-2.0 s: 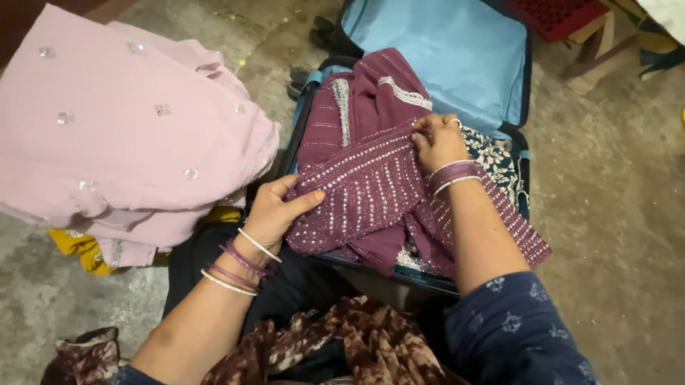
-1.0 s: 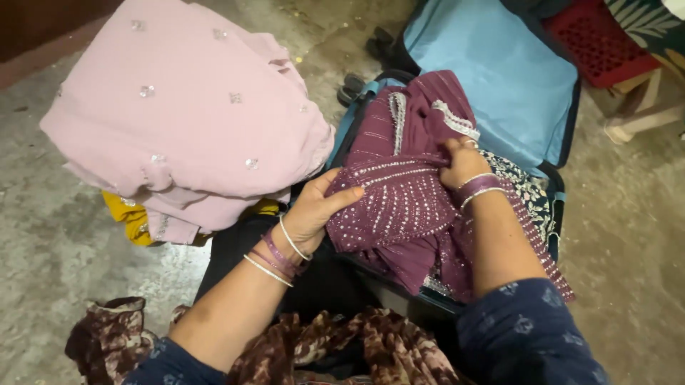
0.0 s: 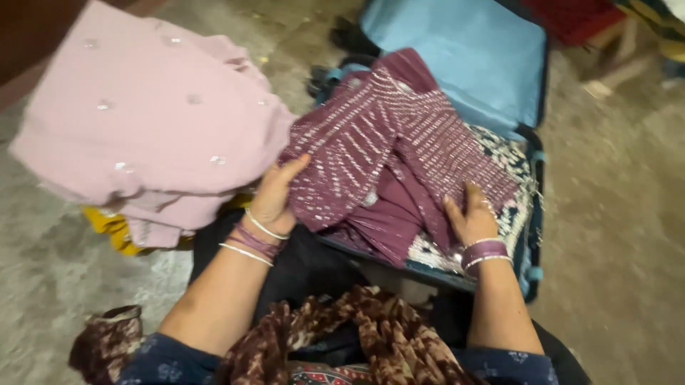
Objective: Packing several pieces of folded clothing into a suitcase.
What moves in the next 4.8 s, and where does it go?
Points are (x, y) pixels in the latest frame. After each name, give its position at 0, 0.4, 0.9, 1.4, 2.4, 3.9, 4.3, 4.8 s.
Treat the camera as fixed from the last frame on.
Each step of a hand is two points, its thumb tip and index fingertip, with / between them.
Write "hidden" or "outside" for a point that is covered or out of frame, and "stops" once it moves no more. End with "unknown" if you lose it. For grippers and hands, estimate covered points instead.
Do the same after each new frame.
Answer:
maroon sequined garment: (391, 144) (398, 146) (433, 142) (426, 135) (448, 145) (426, 154) (435, 150) (436, 148)
left hand: (310, 159)/(319, 142) (272, 139)/(292, 126) (375, 157)/(382, 150) (382, 169)/(387, 160) (402, 187)/(398, 161) (483, 192)/(475, 160) (417, 182)/(423, 163) (406, 149)/(410, 141)
right hand: (445, 200)/(468, 180) (450, 228)/(471, 197) (444, 185)/(443, 182) (416, 194)/(428, 184) (425, 195)/(431, 186) (498, 187)/(489, 188) (452, 218)/(469, 188) (461, 220)/(471, 208)

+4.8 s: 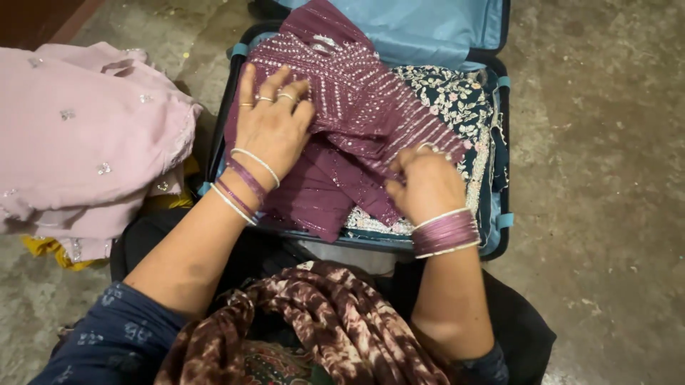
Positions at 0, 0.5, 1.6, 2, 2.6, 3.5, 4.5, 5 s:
maroon sequined garment: (337, 112) (338, 118) (376, 112) (372, 113) (304, 128) (302, 102) (289, 115) (308, 127)
left hand: (305, 122)/(305, 113) (301, 153)/(304, 117) (375, 62)/(354, 43) (286, 99)/(268, 70) (268, 183)/(249, 145) (274, 191)/(262, 111) (311, 154)/(278, 95) (321, 158)/(285, 93)
right hand: (391, 188)/(399, 172) (368, 196)/(370, 190) (326, 173)/(403, 81) (413, 122)/(432, 82) (355, 122)/(367, 113) (287, 183)/(286, 176) (338, 57)/(331, 43) (309, 58)/(313, 47)

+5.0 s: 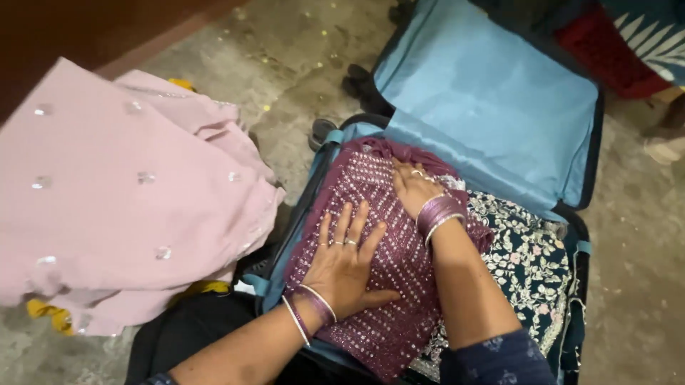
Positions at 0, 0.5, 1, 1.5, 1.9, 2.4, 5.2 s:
maroon sequined garment: (380, 246) (377, 247) (382, 266) (390, 269) (383, 256) (378, 253) (371, 321)
left hand: (397, 299)/(379, 219) (398, 291)/(380, 215) (387, 282)/(380, 219) (380, 312)/(366, 234) (380, 309)/(353, 228) (377, 304)/(351, 227) unknown
right hand: (395, 172)/(396, 158) (396, 158)/(399, 156) (371, 282)/(398, 238) (397, 249)/(427, 211) (404, 195)/(434, 192) (403, 206)/(438, 193) (367, 275)/(395, 244)

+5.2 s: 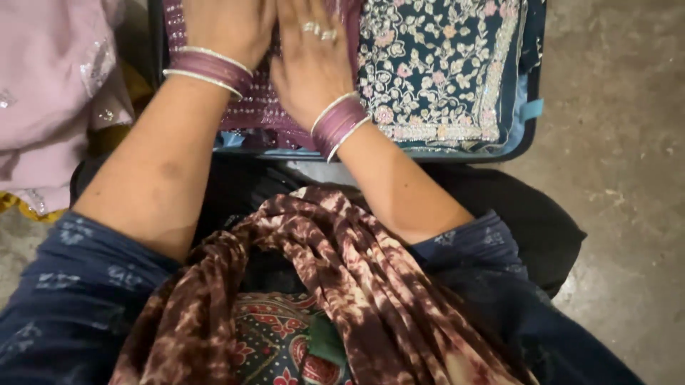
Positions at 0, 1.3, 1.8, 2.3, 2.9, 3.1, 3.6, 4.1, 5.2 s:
maroon sequined garment: (262, 75) (201, 3) stops
light pink folded garment: (53, 96) (6, 51) (59, 34) (51, 26) outside outside outside outside (431, 20)
right hand: (279, 58)/(291, 3) (285, 96)/(295, 30) (204, 109)/(187, 75) (88, 168)/outside (43, 151)/outside (42, 78)/outside outside outside outside

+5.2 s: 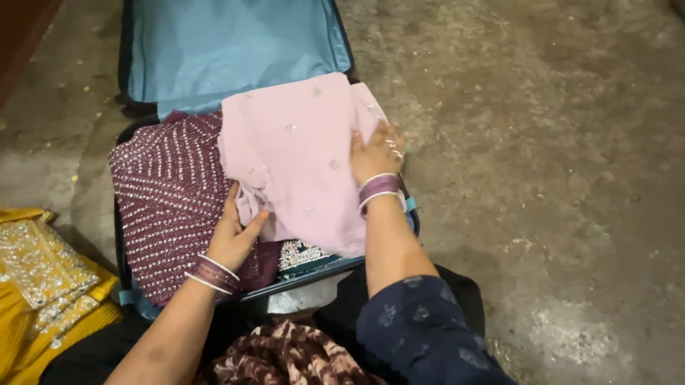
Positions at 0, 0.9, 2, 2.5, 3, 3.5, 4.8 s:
light pink folded garment: (305, 160) (293, 165) (291, 176) (299, 171) (291, 174) (307, 153) (277, 159)
yellow garment with silver embroidered panel: (43, 283) (43, 283) (43, 283) (43, 283) (43, 283) (43, 283) outside
yellow folded garment with small floral motifs: hidden hidden hidden hidden hidden (19, 368) (39, 347)
left hand: (264, 213)/(238, 183) (237, 204)/(229, 188) (232, 207)/(230, 191) (241, 207)/(214, 186) (296, 180)/(260, 135) (262, 241)/(244, 191) outside
right hand: (356, 133)/(385, 123) (353, 133)/(371, 137) (353, 152)/(360, 146) (374, 131)/(377, 130) (329, 125)/(346, 110) (350, 115)/(364, 107) (253, 206)/(267, 158)

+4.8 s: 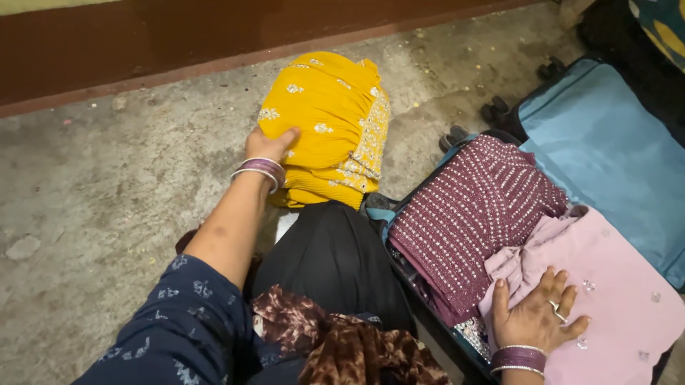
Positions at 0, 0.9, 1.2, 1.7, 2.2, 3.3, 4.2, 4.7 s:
yellow garment with silver embroidered panel: (326, 123) (330, 125) (339, 124) outside (642, 279) (651, 300) outside outside
yellow folded garment with small floral motifs: (319, 190) (320, 193) (340, 190) (663, 277) (551, 343) (550, 268) stops
left hand: (297, 132)/(283, 123) (299, 143)/(298, 145) (317, 130)/(317, 112) (614, 126)/(641, 99) (542, 271)/(538, 262) (660, 308)/(643, 249) (538, 311)/(554, 275) (552, 272)/(563, 285)
right hand: (500, 282)/(553, 271) (502, 281)/(556, 268) (503, 279)/(552, 264) (683, 355)/(596, 262) outside (646, 362)/outside outside outside

